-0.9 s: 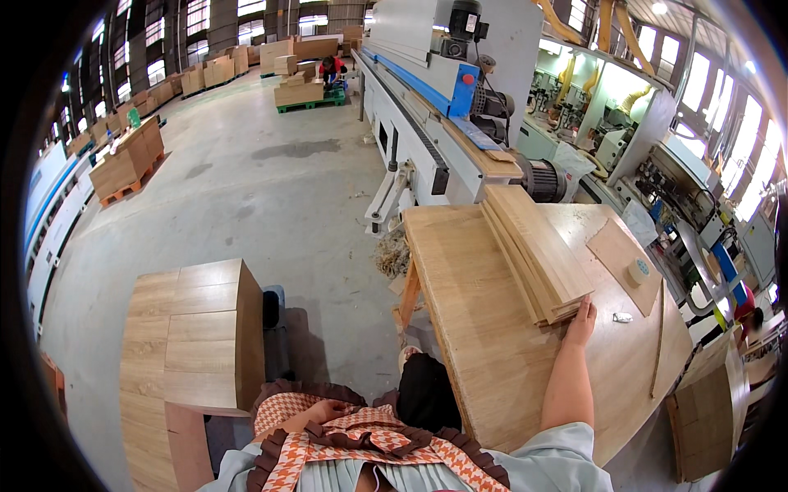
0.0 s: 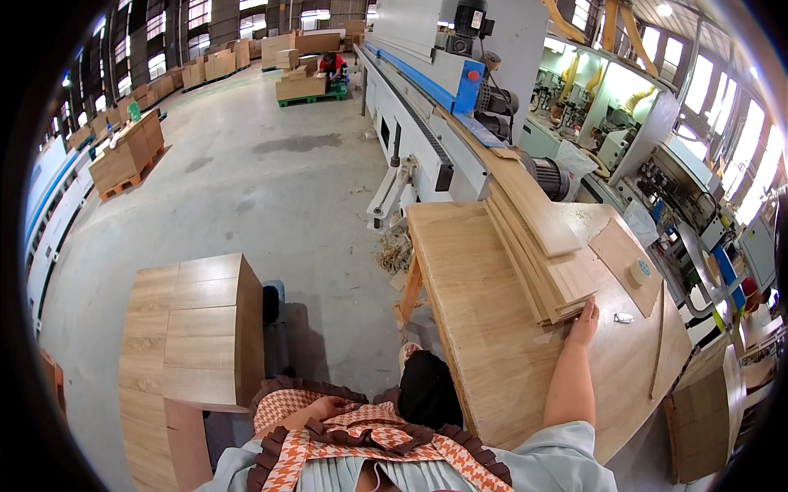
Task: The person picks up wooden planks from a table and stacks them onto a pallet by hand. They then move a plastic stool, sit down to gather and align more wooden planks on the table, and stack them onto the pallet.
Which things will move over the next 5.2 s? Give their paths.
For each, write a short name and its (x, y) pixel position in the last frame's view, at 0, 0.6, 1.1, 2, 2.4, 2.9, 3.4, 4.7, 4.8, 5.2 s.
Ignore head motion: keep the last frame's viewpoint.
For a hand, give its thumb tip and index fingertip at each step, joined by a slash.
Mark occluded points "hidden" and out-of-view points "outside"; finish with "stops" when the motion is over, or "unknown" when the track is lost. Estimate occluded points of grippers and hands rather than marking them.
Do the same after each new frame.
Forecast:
stack of wooden planks: (539, 256) (539, 256) (539, 256) (548, 336) (553, 366) (555, 363) (512, 374) (527, 381) stops
left hand: (349, 411)/(344, 404) (340, 381)/(340, 377) (505, 303)/(504, 287) (503, 441)/(529, 417) (475, 310)/(488, 322) (521, 283)/(518, 289) (426, 306)/(428, 305) (435, 387)/(440, 315) (438, 390)/(444, 325) (440, 395)/(446, 314)
right hand: (592, 299)/(584, 298) (595, 302)/(588, 300) (595, 297)/(588, 298) (589, 410)/(585, 401) (606, 454)/(584, 449) (606, 444)/(585, 432) (601, 425)/(590, 417) (636, 420)/(608, 394) (634, 420)/(608, 394) (631, 436)/(612, 408)

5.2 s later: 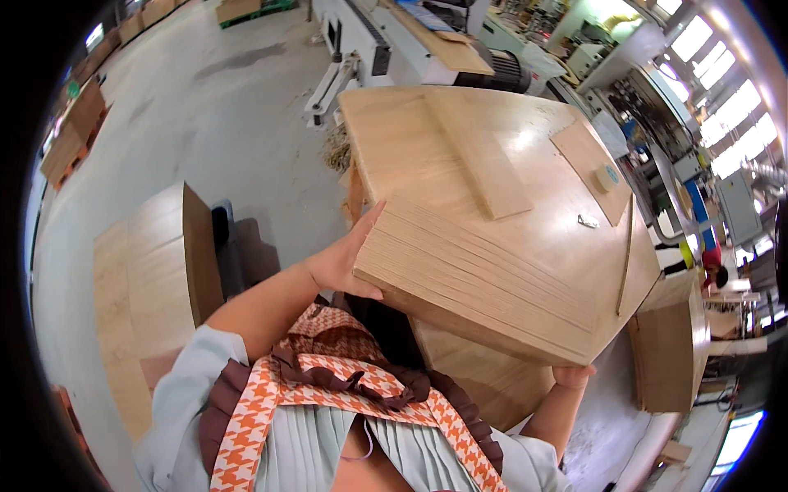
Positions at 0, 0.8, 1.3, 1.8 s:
stack of wooden planks: (478, 284) (472, 282) (273, 332) (198, 379)
left hand: (376, 297)/(378, 202) (370, 299)/(369, 201) (200, 385)/(197, 341) (166, 413)/(167, 394)
right hand: (598, 358)/(577, 321) (552, 360)/(568, 313) (410, 253)/(393, 226) (231, 322)/(240, 317)

